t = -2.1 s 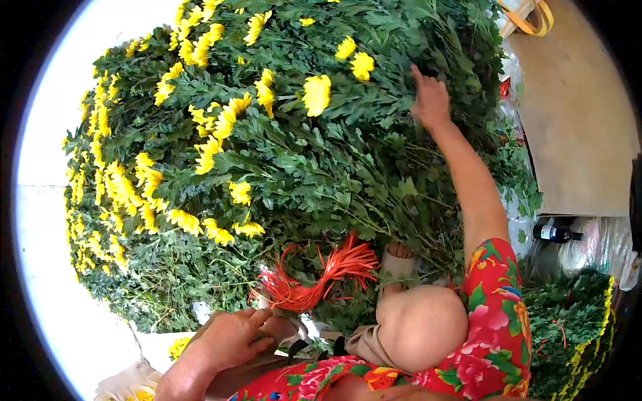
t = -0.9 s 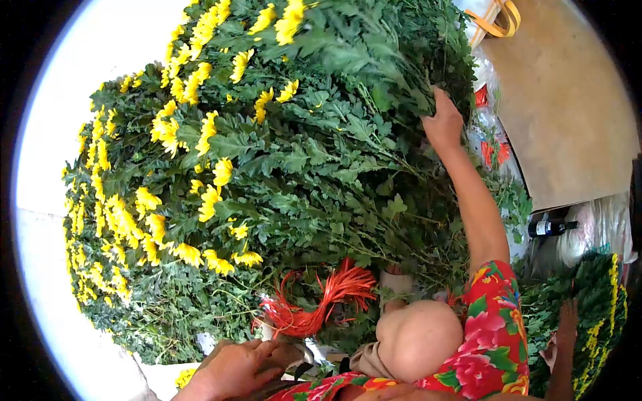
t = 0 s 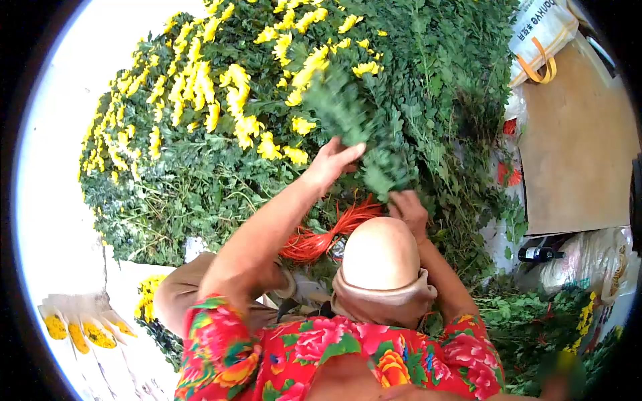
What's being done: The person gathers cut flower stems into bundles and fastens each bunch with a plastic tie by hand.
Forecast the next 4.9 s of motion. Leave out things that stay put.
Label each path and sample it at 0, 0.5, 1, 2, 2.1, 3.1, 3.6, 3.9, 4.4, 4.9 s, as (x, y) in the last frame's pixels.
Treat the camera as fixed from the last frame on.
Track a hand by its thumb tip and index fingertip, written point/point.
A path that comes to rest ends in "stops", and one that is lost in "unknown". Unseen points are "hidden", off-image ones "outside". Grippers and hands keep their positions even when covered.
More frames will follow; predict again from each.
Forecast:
bunch of yellow chrysanthemum stems: (356, 135) (325, 146) (314, 158) (306, 153) (308, 152) (318, 152) (329, 149) (333, 146) (332, 152) (339, 149)
left hand: (361, 143)/(345, 139) (343, 150)/(342, 147) (323, 163)/(337, 157) (319, 162)/(336, 154) (318, 162)/(335, 155) (325, 159)/(340, 152) (333, 162)/(346, 156) (343, 159)/(347, 155) (342, 163)/(346, 160) (343, 166)/(348, 160)
right hand: (393, 206)/(394, 194) (413, 166)/(417, 154) (366, 200)/(360, 185) (413, 132)/(424, 121) (422, 139)/(432, 129) (393, 178)/(404, 151) (382, 195)/(392, 166) (381, 207)/(377, 183) (398, 166)/(401, 150) (379, 182)/(382, 153)

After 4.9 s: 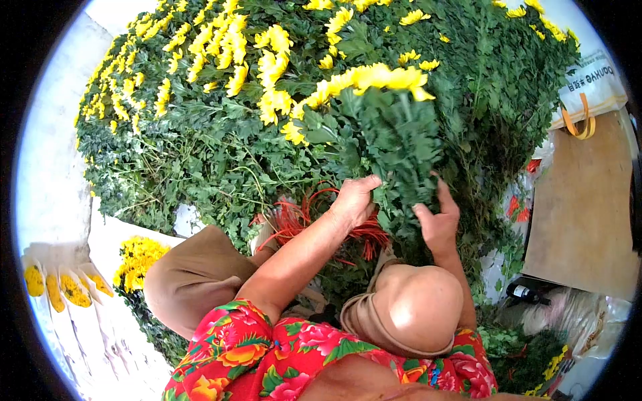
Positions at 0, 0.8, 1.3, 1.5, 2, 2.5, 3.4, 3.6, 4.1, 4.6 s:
bunch of yellow chrysanthemum stems: (381, 155) (350, 160) (358, 149) (360, 146) (363, 145) (383, 154) (355, 164) (354, 161) stops
left hand: (382, 175)/(387, 169) (363, 178)/(369, 170) (362, 172)/(367, 169) (366, 172)/(374, 165) (369, 169)/(377, 164) (371, 155)/(387, 152) (360, 177)/(364, 177) stops
right hand: (417, 204)/(428, 174) (395, 190)/(392, 174) (459, 128)/(468, 121) (438, 126)/(449, 119) (460, 137)/(465, 136) (418, 214)/(423, 192) (437, 143)/(446, 126) (433, 136)/(446, 115) (426, 127)/(433, 117) (425, 141)/(436, 133)

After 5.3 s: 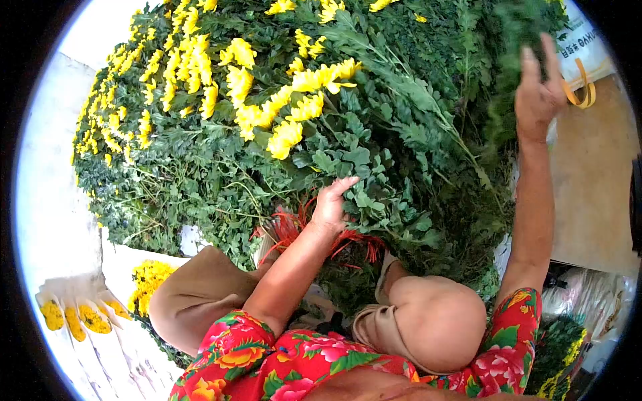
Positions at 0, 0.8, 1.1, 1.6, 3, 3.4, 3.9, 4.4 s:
bunch of yellow chrysanthemum stems: (346, 160) (345, 161) (353, 167) (331, 165) (323, 169) (344, 167) (348, 157) (345, 154)
left hand: (353, 177)/(360, 172) (363, 186)/(370, 170) (362, 194)/(377, 174) (344, 181)/(351, 173) (333, 181)/(340, 182) (342, 181)/(346, 178) (347, 172)/(353, 171) (348, 173)/(352, 171)
right hand: (529, 51)/(542, 33) (396, 191)/(398, 151) (376, 222)/(397, 160) (368, 194)/(371, 170) (443, 84)/(459, 66) (441, 147)/(463, 128) (460, 28)/(481, 27) (450, 32)/(474, 24)

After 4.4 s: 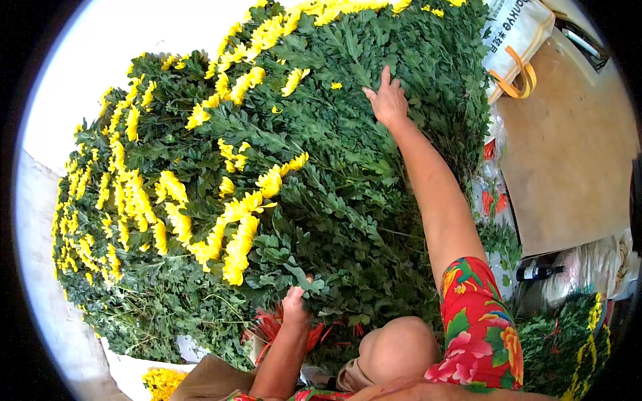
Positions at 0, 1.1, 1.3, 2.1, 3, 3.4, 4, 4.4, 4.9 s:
bunch of yellow chrysanthemum stems: (296, 263) (324, 237) (337, 238) hidden (303, 344) (362, 336) (340, 334) (342, 337) (306, 320)
red plastic tie: hidden hidden hidden hidden hidden hidden hidden (449, 341) (528, 327)
left hand: (304, 281)/(308, 275) (323, 393)/(312, 371) outside/(347, 392) unknown
right hand: (368, 89)/(391, 68) (409, 393)/outside (421, 380)/(414, 373) unknown

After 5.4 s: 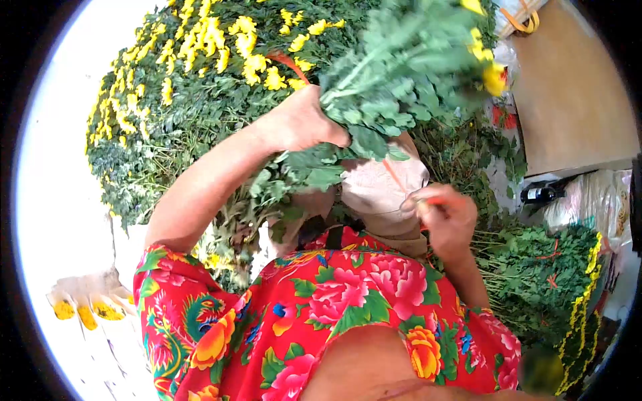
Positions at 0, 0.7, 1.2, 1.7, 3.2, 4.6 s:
bunch of yellow chrysanthemum stems: (346, 115) (340, 169) (346, 172) stops
red plastic tie: (386, 165) (351, 124) (355, 129) (343, 126) (351, 170) (355, 176)
left hand: (349, 139)/(356, 114) (350, 169)/(337, 142) (339, 105)/(342, 119) (348, 126)/(344, 131) (322, 156)/(325, 144) (363, 158)/(364, 156)
right hand: (418, 199)/(415, 192) (354, 120)/(358, 116) (354, 111)/(352, 108) (362, 103)/(350, 97) (370, 168)/(377, 171) (361, 143)/(358, 136)

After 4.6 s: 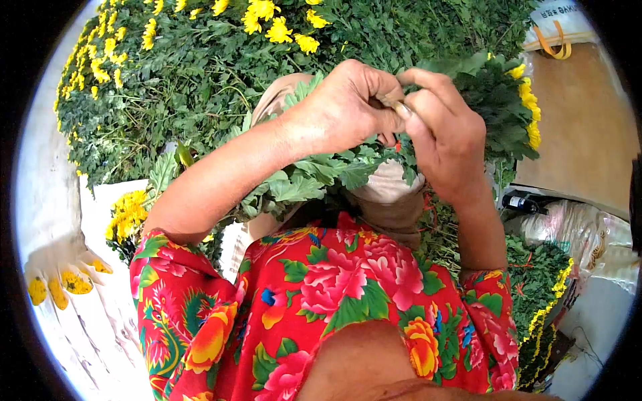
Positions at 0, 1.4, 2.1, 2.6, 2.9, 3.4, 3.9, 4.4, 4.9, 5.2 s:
bunch of yellow chrysanthemum stems: (356, 150) (356, 150) (356, 150) (368, 106) (516, 137) (516, 310) (499, 316) (502, 273) hidden hidden
red plastic tie: (397, 140) (392, 124) (395, 108) (384, 116) (547, 163) (532, 290) (521, 319) hidden hidden hidden
left hand: (406, 123)/(405, 122) (387, 110)/(398, 98) (371, 149)/(386, 137) (344, 169)/(390, 102) (494, 185)/(565, 161) outside (362, 21)/(371, 12) (262, 69)/(267, 65) (277, 144)/(288, 120) (269, 108)/(273, 83)
right hand: (414, 108)/(414, 101) (408, 104)/(399, 96) (403, 95)/(402, 89) (387, 199)/(386, 189) (527, 192)/(530, 146) (551, 348)/(547, 343) (516, 317)/(515, 335) (511, 247)/(517, 246) (457, 93)/(455, 63) (388, 79)/(417, 48)

